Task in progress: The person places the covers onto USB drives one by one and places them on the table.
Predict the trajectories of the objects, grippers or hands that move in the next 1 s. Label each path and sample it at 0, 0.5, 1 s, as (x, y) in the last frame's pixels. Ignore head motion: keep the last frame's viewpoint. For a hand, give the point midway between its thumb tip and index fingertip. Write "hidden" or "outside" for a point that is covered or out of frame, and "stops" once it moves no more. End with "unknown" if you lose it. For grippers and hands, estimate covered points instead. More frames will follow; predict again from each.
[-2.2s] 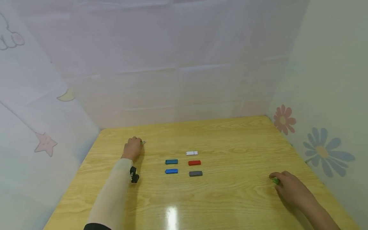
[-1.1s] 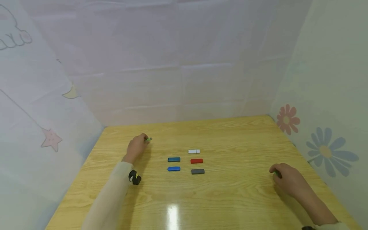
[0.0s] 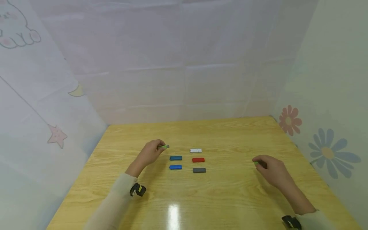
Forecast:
green USB drive: (164, 147) (174, 151) (181, 153)
green USB cap: (256, 163) (237, 158) (221, 155)
left hand: (169, 149) (179, 154) (185, 155)
right hand: (259, 164) (239, 160) (225, 157)

